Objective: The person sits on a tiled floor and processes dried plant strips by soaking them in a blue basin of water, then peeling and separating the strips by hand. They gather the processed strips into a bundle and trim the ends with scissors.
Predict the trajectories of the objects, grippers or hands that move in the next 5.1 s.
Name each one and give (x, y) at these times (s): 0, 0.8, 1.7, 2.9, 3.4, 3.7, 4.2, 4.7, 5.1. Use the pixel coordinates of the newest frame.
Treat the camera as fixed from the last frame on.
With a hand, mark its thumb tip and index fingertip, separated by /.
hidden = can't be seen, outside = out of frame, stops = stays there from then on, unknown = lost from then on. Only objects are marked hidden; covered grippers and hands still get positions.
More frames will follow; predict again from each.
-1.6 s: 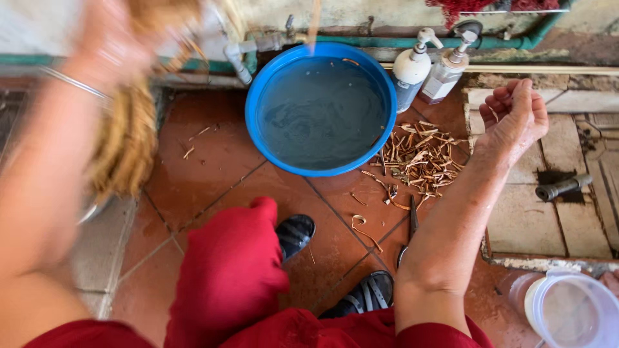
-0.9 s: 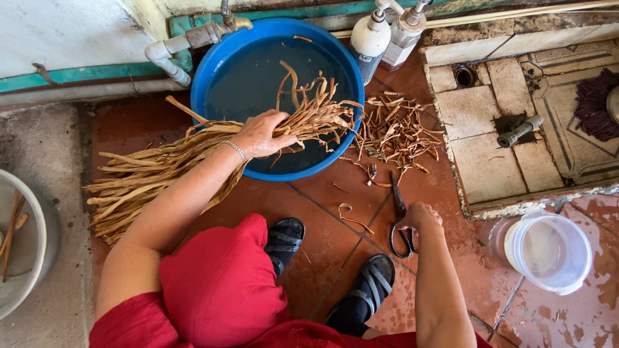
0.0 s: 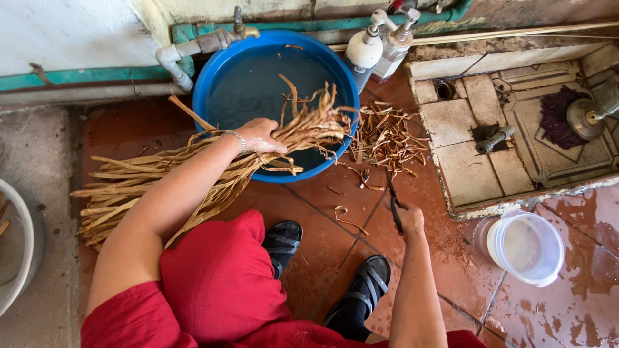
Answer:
bundle of dried plant strips: (232, 162) (260, 158) (265, 174) (276, 162) (275, 162) (273, 166) (275, 171) stops
large black scissors: (395, 203) (356, 166) (350, 172) (359, 191) (383, 203) (373, 181) (393, 188) stops
left hand: (285, 152)/(273, 140) (298, 126)/(287, 132) (307, 154)/(299, 133) (301, 133)/(304, 128) (301, 135)/(303, 112) (302, 140)/(306, 121) (304, 149)/(312, 135) (304, 155)/(313, 145) (306, 150)/(315, 135)
right hand: (385, 200)/(397, 201) (334, 180)/(360, 152) (323, 187)/(349, 157) (332, 196)/(351, 180) (359, 193)/(381, 171) (344, 183)/(369, 161) (358, 181)/(382, 156) (356, 182)/(381, 156) (361, 180)/(373, 167)

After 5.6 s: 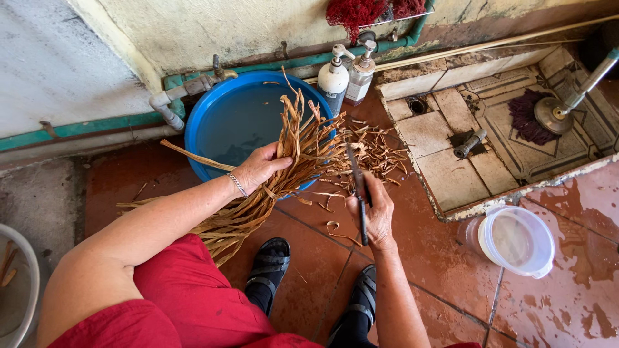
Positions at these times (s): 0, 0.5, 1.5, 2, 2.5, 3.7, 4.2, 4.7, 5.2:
large black scissors: (360, 191) (342, 184) (344, 186) (355, 185) (350, 186) (356, 190) (361, 190) (354, 186) (351, 185)
left hand: (290, 161)/(297, 153) (290, 157)/(297, 149) (295, 163)/(301, 159) (293, 160)/(299, 150) (295, 166)/(303, 158) (308, 166)/(311, 163) (311, 158)/(311, 150) stops
right hand: (347, 194)/(364, 174) (330, 199)/(350, 172) (334, 195)/(343, 184) (343, 196)/(362, 173) (338, 200)/(354, 171) (345, 197)/(355, 184) (349, 199)/(361, 178) (342, 197)/(360, 175) (339, 202)/(359, 176)

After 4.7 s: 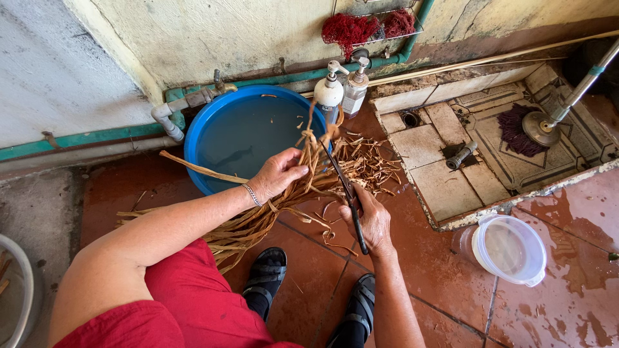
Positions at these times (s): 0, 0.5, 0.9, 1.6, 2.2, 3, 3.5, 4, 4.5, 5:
large black scissors: (349, 195) (347, 194) (363, 192) (356, 198) (354, 210) (333, 209) (351, 199) (411, 171) (407, 204) (395, 195)
left hand: (307, 170)/(308, 161) (306, 169)/(309, 163) (309, 171)/(308, 153) (311, 175)/(317, 161) (297, 160)/(296, 152) (291, 143)/(286, 138) (285, 129)/(286, 125) (307, 158)/(293, 132) (298, 198)/(294, 185) (295, 180)/(296, 170)
right hand: (338, 206)/(356, 185) (335, 211)/(355, 185) (346, 204)/(366, 179) (345, 203)/(355, 188) (359, 227)/(354, 210) (349, 208)/(321, 213) (385, 206)/(336, 208) (421, 180)/(394, 169) (404, 199)/(404, 216) (383, 201)/(389, 179)

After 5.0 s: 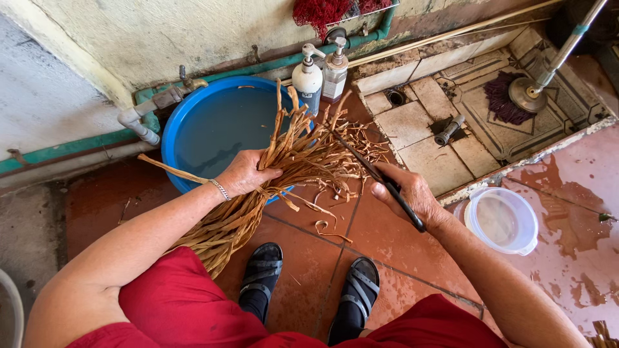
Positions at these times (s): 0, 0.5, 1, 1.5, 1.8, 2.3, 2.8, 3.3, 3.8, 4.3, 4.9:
bundle of dried plant strips: (257, 189) (257, 171) (254, 173) (262, 182) (263, 182) (263, 182) (265, 186) (269, 192) stops
large black scissors: (382, 180) (406, 171) (344, 201) (348, 186) (356, 187) (354, 202) (350, 186) (350, 187) (359, 207) (376, 200) (348, 197)
left hand: (280, 173)/(281, 162) (269, 141)/(271, 135) (265, 137)/(267, 138) (278, 150)/(280, 148) (278, 152)/(280, 148) (269, 144)/(274, 148) (273, 147)/(280, 150) (288, 165)/(286, 156) (278, 149)/(277, 156) (279, 148)/(281, 152) (282, 157)/(285, 155)
right hand: (371, 187)/(375, 163) (408, 178)/(391, 175) (347, 208)/(339, 204) (344, 193)/(345, 180) (352, 193)/(348, 185) (341, 207)/(354, 185) (339, 206)/(356, 177) (340, 208)/(358, 180) (346, 216)/(362, 197) (367, 212)/(367, 198) (338, 208)/(350, 193)

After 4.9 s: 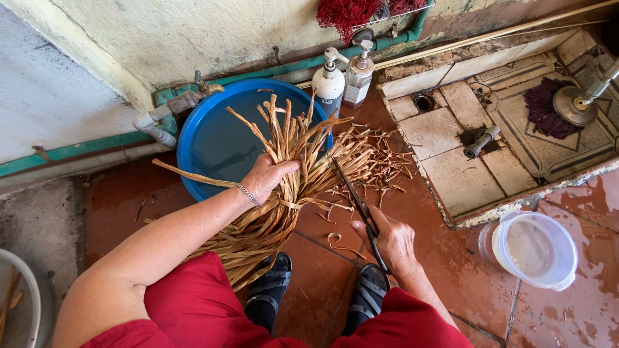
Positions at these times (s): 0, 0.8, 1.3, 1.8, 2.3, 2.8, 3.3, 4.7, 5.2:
large black scissors: (364, 213) (358, 205) (350, 207) (347, 210) (347, 214) (382, 211) (358, 214) (384, 198) (397, 202)
left hand: (297, 166)/(300, 163) (302, 169)/(303, 166) (308, 176)/(307, 171) (304, 167)/(306, 165) (303, 164)/(307, 164) (309, 175)/(307, 164) (297, 166)/(298, 152) (294, 171)/(302, 163) (292, 168)/(301, 161)
right hand: (352, 224)/(367, 208) (364, 211)/(350, 206) (353, 212)/(343, 209) (337, 221)/(353, 199) (342, 222)/(346, 211) (375, 225)/(371, 211) (355, 224)/(358, 213) (386, 204)/(379, 192) (391, 213)/(380, 201)

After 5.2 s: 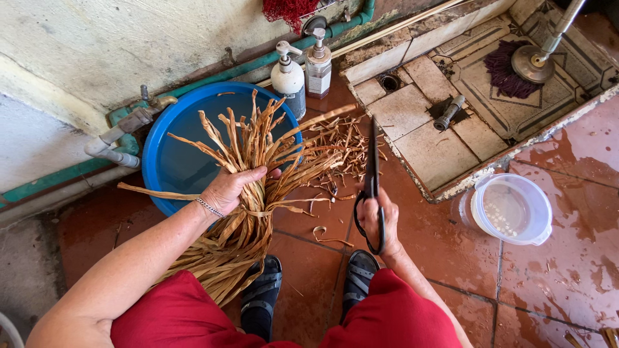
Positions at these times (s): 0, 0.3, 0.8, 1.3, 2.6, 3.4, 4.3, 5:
large black scissors: (372, 187) (335, 206) (339, 201) (345, 199) (353, 211) (367, 190) (343, 198) (344, 204)
left hand: (264, 170)/(272, 161) (263, 168)/(273, 159) (267, 171)/(277, 163) (269, 171)/(278, 162) (275, 165)/(279, 157) (284, 173)/(287, 167) (285, 164)/(291, 160) (296, 167)/(300, 161)
right hand: (368, 198)/(357, 187) (341, 217)/(330, 205) (340, 206)/(335, 209) (337, 212)/(344, 191) (343, 224)/(344, 195) (366, 213)/(361, 182) (334, 211)/(345, 182) (339, 217)/(340, 204)

